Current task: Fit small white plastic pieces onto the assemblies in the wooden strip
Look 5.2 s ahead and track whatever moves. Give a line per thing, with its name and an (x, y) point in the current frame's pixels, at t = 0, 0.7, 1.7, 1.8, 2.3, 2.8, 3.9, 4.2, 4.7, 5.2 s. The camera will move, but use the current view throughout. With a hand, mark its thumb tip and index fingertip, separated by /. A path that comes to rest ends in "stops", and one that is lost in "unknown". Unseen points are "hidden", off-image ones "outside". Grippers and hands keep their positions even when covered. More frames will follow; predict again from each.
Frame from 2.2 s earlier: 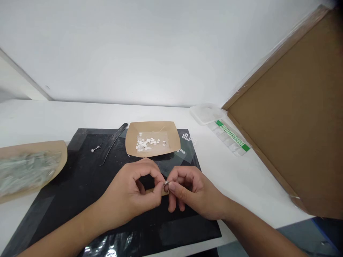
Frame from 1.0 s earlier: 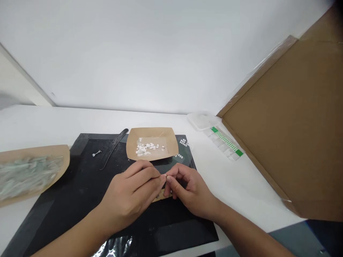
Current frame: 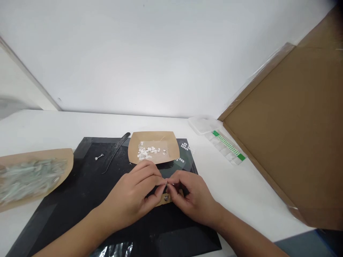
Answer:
small metal assembly with white cap: (167, 182) (167, 180) (163, 181) (162, 181) (162, 182) (163, 183) (168, 179) (168, 179) (168, 181) (172, 192)
left hand: (162, 184)/(167, 187) (163, 180)/(169, 180) (160, 182)/(162, 185) (159, 182)/(160, 186) (160, 183)/(161, 188) (162, 186)/(163, 187) (167, 180)/(169, 179) (169, 181)/(168, 182) (169, 182)/(167, 186) (171, 190)/(168, 196)
right hand: (170, 185)/(168, 189) (171, 183)/(169, 185) (167, 187)/(165, 190) (167, 188)/(165, 191) (165, 189)/(165, 191) (166, 186)/(167, 191) (171, 182)/(172, 188) (171, 183)/(171, 186) (174, 187)/(169, 183) (176, 188)/(172, 191)

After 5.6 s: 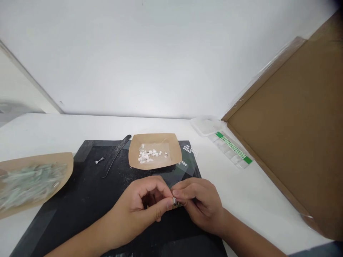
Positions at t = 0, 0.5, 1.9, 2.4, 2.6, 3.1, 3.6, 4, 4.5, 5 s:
small metal assembly with white cap: (175, 201) (173, 199) (176, 200) (173, 198) (173, 195) (170, 191) (169, 192) (166, 193) (165, 195) (168, 196)
left hand: (174, 199)/(171, 205) (165, 201)/(173, 200) (169, 202)/(175, 202) (166, 197)/(176, 198) (167, 196)/(173, 196) (165, 195)/(171, 196) (164, 195)/(169, 197) (162, 195)/(164, 200) (161, 198)/(163, 204) (168, 199)/(166, 204)
right hand: (178, 194)/(175, 200) (174, 203)/(171, 204) (180, 203)/(177, 211) (177, 199)/(175, 209) (175, 197)/(173, 204) (174, 193)/(173, 199) (171, 192)/(170, 197) (169, 193)/(168, 196) (167, 196)/(166, 199) (169, 199)/(168, 205)

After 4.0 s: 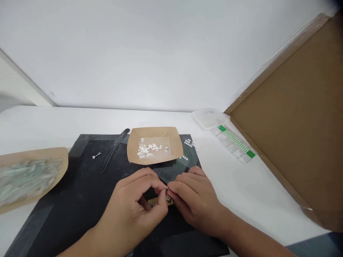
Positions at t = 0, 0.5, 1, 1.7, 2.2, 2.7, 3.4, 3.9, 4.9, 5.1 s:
small metal assembly with white cap: (167, 190) (167, 192) (170, 193) (171, 193) (172, 196) (174, 194) (174, 189) (178, 177) (182, 176) (185, 183)
left hand: (163, 192)/(166, 197) (162, 194)/(164, 202) (169, 196)/(168, 200) (173, 193)/(173, 198) (173, 193)/(172, 203) (173, 187)/(169, 200) (170, 181)/(165, 191) (146, 159)/(147, 161) (160, 186)/(161, 172) (169, 223)/(169, 192)
right hand: (170, 189)/(170, 192) (169, 192)/(168, 196) (170, 196)/(170, 202) (173, 194)/(171, 200) (174, 196)/(169, 197) (168, 192)/(167, 191) (175, 183)/(165, 180) (178, 178)/(168, 172) (180, 178)/(179, 178) (182, 186)/(183, 187)

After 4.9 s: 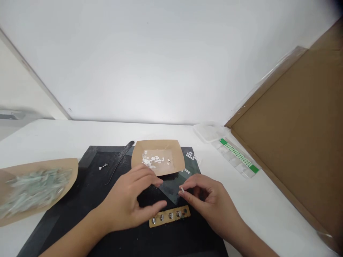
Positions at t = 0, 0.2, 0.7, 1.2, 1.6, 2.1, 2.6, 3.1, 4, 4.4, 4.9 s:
small metal assembly with white cap: (182, 190) (186, 197) (187, 211) (187, 210) (187, 210) stops
clear sheet with white dots: (175, 183) (175, 183) (175, 183) (175, 183) (175, 183) (175, 183) (175, 183) (177, 185) (178, 181) (191, 169) (189, 167)
left hand: (161, 200)/(163, 185) (170, 240)/(170, 206) (164, 223)/(166, 213) (165, 221)/(164, 213) (164, 221)/(165, 212) (164, 222)/(165, 212) (168, 217)/(170, 213) (157, 199)/(175, 193) (163, 206)/(174, 202) (162, 204)/(174, 197) (157, 197)/(168, 190)
right hand: (180, 191)/(180, 192) (183, 201)/(184, 201) (190, 215)/(190, 213) (187, 215)/(187, 211) (189, 214)/(187, 211) (189, 213)/(188, 213) (196, 184)/(199, 189) (193, 172)/(192, 170) (191, 175)/(191, 175) (207, 167)/(208, 169) (206, 166)/(206, 165)

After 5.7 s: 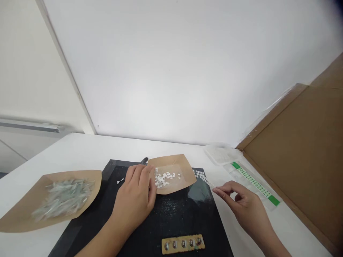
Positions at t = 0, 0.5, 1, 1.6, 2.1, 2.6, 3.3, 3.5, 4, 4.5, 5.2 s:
paper tray of white plastic pieces: (170, 174) (170, 174) (170, 174) (170, 174) (170, 174) (170, 174) (170, 174) (170, 174) (170, 174) (171, 175) (170, 182)
small metal assembly with white cap: (121, 181) (121, 180) (121, 179) (170, 198) (178, 212) (188, 229) (196, 211) (221, 183) stops
left hand: (150, 178)/(153, 170) (119, 176)/(119, 181) (116, 177)/(118, 184) (167, 197)/(166, 201) (180, 219)/(187, 220) (187, 227)/(183, 228) (186, 222)/(193, 219) (181, 215)/(192, 208) (169, 213)/(186, 192) (164, 195)/(169, 191) (167, 205)/(166, 211)
right hand: (215, 186)/(219, 192) (221, 183)/(213, 181) (219, 184)/(214, 181) (205, 195)/(210, 205) (193, 218)/(188, 204) (186, 230)/(188, 232) (198, 208)/(196, 211) (218, 184)/(217, 185) (223, 182)/(223, 186) (221, 182)/(225, 182) (235, 174)/(235, 183)

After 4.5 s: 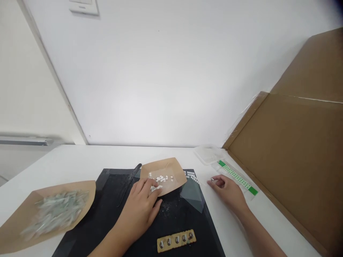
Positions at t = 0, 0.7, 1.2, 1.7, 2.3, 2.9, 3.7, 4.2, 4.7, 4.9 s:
paper tray of white plastic pieces: (163, 177) (162, 184) (165, 190) (166, 192) (163, 191) stops
small metal assembly with white cap: (162, 245) (162, 245) (162, 245) (162, 245) (162, 245) outside (154, 237) (160, 238) (161, 241) (160, 242)
left hand: (158, 196)/(162, 192) (160, 206)/(160, 211) (160, 213)/(159, 218) (160, 208)/(165, 209) (103, 254)/(117, 228) outside (154, 244)/(157, 244) (159, 240)/(161, 241) (157, 241)/(160, 244) (157, 242)/(160, 246)
right hand: (209, 180)/(213, 179) (219, 171)/(220, 179) (215, 175)/(210, 172) (208, 181)/(204, 188) (201, 188)/(196, 193) (189, 201)/(184, 202) (186, 209)/(182, 209) (186, 247)/(181, 223) (185, 250)/(179, 230) (184, 249)/(180, 234)

